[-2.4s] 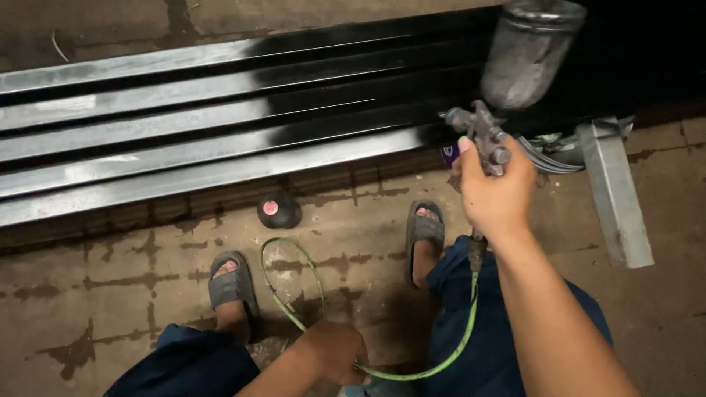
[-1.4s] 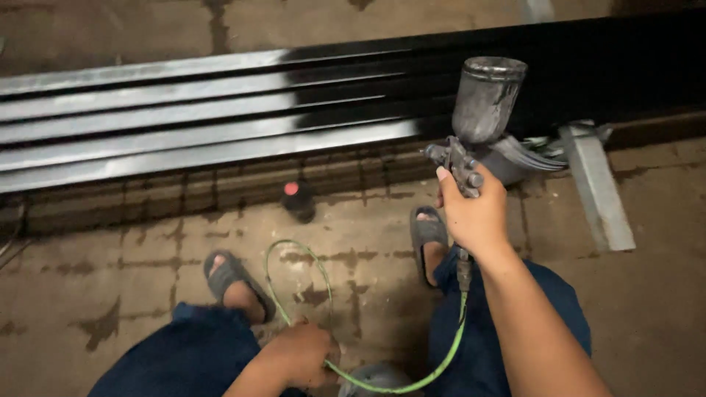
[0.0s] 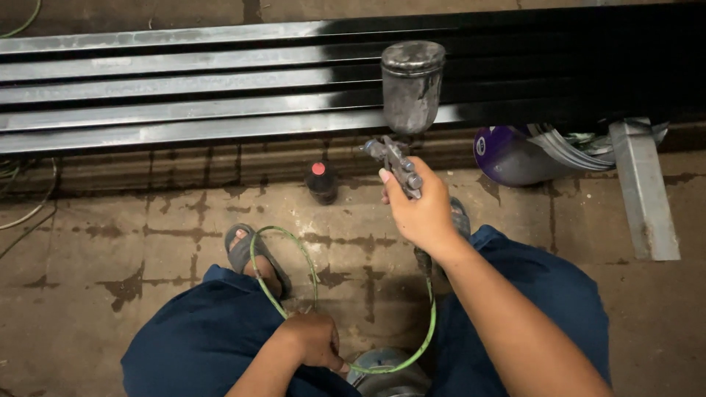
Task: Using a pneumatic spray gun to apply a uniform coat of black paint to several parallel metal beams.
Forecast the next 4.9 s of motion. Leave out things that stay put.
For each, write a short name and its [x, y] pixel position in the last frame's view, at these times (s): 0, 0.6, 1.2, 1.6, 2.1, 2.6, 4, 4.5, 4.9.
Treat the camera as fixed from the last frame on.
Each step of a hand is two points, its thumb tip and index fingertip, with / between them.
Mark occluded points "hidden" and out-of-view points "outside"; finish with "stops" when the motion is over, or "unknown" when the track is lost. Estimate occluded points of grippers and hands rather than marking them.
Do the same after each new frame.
metal spray gun with paint cup: [402, 150] [438, 147] [517, 142] [539, 142] [497, 144] [452, 141] [403, 142] [436, 139] [468, 139]
green air hose: [349, 367] [353, 363] [350, 338] [353, 337] [350, 343] [346, 347] [354, 362] [348, 352] [350, 349]
left hand: [347, 371]/[330, 361] [351, 368]/[337, 355] [364, 357]/[360, 341] [367, 356]/[364, 339] [362, 361]/[362, 343] [358, 365]/[357, 341] [352, 369]/[352, 340] [356, 368]/[355, 334] [360, 365]/[359, 333]
right hand: [386, 173]/[389, 183] [419, 165]/[420, 181] [495, 157]/[492, 175] [512, 155]/[515, 162] [475, 160]/[473, 180] [433, 160]/[434, 172] [389, 163]/[391, 176] [418, 160]/[419, 171] [447, 156]/[446, 171]

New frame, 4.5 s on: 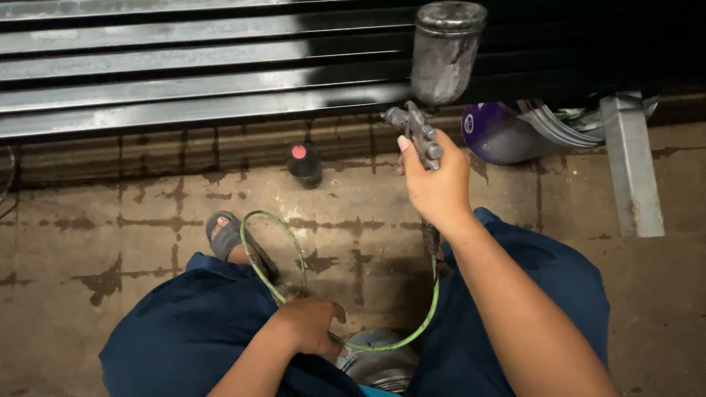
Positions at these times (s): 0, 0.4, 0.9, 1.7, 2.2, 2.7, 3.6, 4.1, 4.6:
metal spray gun with paint cup: [422, 118] [456, 117] [492, 116] [501, 108] [459, 109] [421, 106] [383, 114] [419, 113] [462, 111]
green air hose: [336, 339] [338, 335] [343, 327] [343, 322] [340, 329] [339, 333] [345, 344] [340, 339] [340, 333]
left hand: [345, 356]/[344, 320] [349, 352]/[348, 319] [355, 344]/[355, 315] [356, 342]/[357, 314] [352, 344]/[353, 315] [348, 347]/[348, 316] [346, 351]/[346, 321] [349, 351]/[347, 319] [351, 347]/[351, 318]
right hand: [405, 140]/[406, 152] [435, 135]/[434, 152] [470, 130]/[466, 151] [478, 120]/[473, 144] [437, 125]/[434, 140] [402, 128]/[406, 151] [367, 138]/[371, 154] [400, 133]/[401, 151] [437, 130]/[434, 148]

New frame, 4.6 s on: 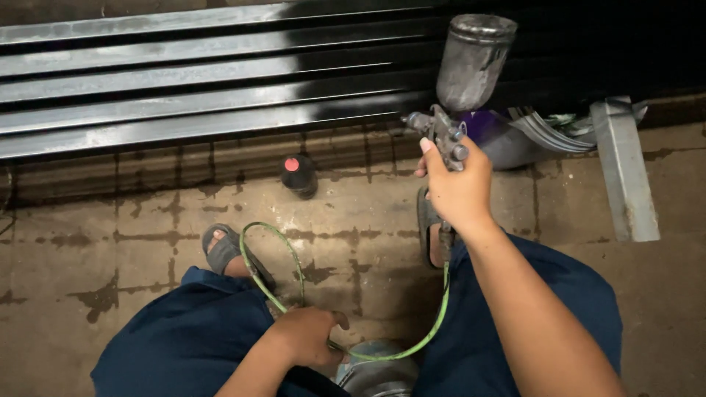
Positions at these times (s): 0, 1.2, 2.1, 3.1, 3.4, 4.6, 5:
metal spray gun with paint cup: [450, 121] [483, 109] [441, 111] [383, 117] [372, 122] [542, 103] [506, 116]
green air hose: [336, 346] [338, 339] [337, 344] [335, 348] [336, 349] [341, 332] [341, 337]
right hand: [426, 140]/[424, 158] [459, 123]/[457, 145] [421, 130]/[418, 147] [370, 141]/[374, 159] [358, 148]/[362, 158] [513, 118]/[531, 110] [483, 132]/[495, 96]

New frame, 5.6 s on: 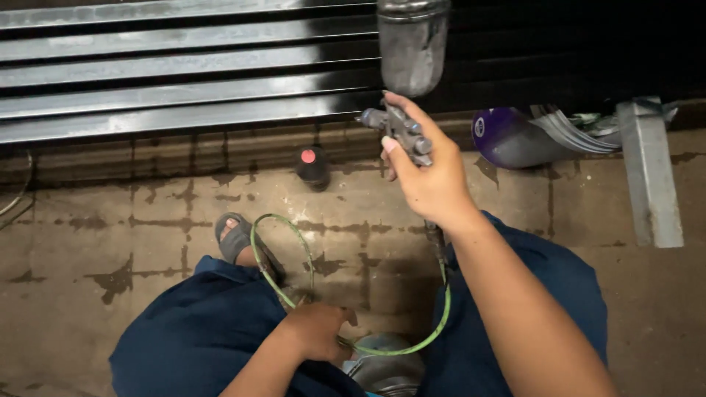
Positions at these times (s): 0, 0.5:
metal spray gun with paint cup: [405, 117] [436, 81]
green air hose: [344, 343] [329, 315]
left hand: [353, 359]/[355, 325] [320, 315]/[317, 313]
right hand: [389, 140]/[386, 97] [413, 112]/[430, 60]

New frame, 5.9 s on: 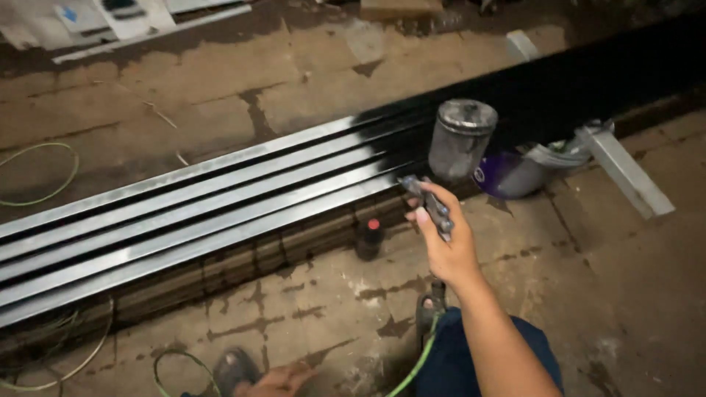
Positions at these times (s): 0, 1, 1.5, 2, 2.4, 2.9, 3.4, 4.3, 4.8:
metal spray gun with paint cup: [440, 185] [469, 194] [462, 188] [469, 184] [471, 198] [433, 203] [385, 216] [370, 227] [414, 216]
green air hose: [410, 378] hidden hidden hidden outside outside outside outside outside
right hand: [424, 213]/[424, 187] [448, 216]/[449, 192] [441, 210]/[445, 186] [452, 206]/[455, 182] [452, 213]/[451, 188] [418, 225]/[415, 199] [376, 246]/[369, 218] [362, 254]/[353, 233] [401, 238]/[396, 213]

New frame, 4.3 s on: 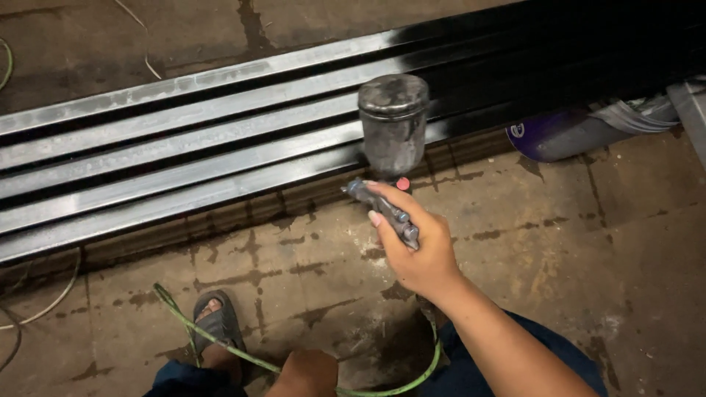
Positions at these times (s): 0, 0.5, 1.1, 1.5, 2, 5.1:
metal spray gun with paint cup: [388, 185] [441, 176] [497, 167] [528, 156] [503, 160] [489, 161]
green air hose: [342, 391] [344, 388] [348, 384] [350, 378] [349, 379] hidden
right hand: [377, 217]/[368, 191] [423, 201]/[421, 172] [469, 185]/[475, 156] [495, 177]/[507, 149] [477, 179]/[483, 151] [465, 174]/[473, 145]

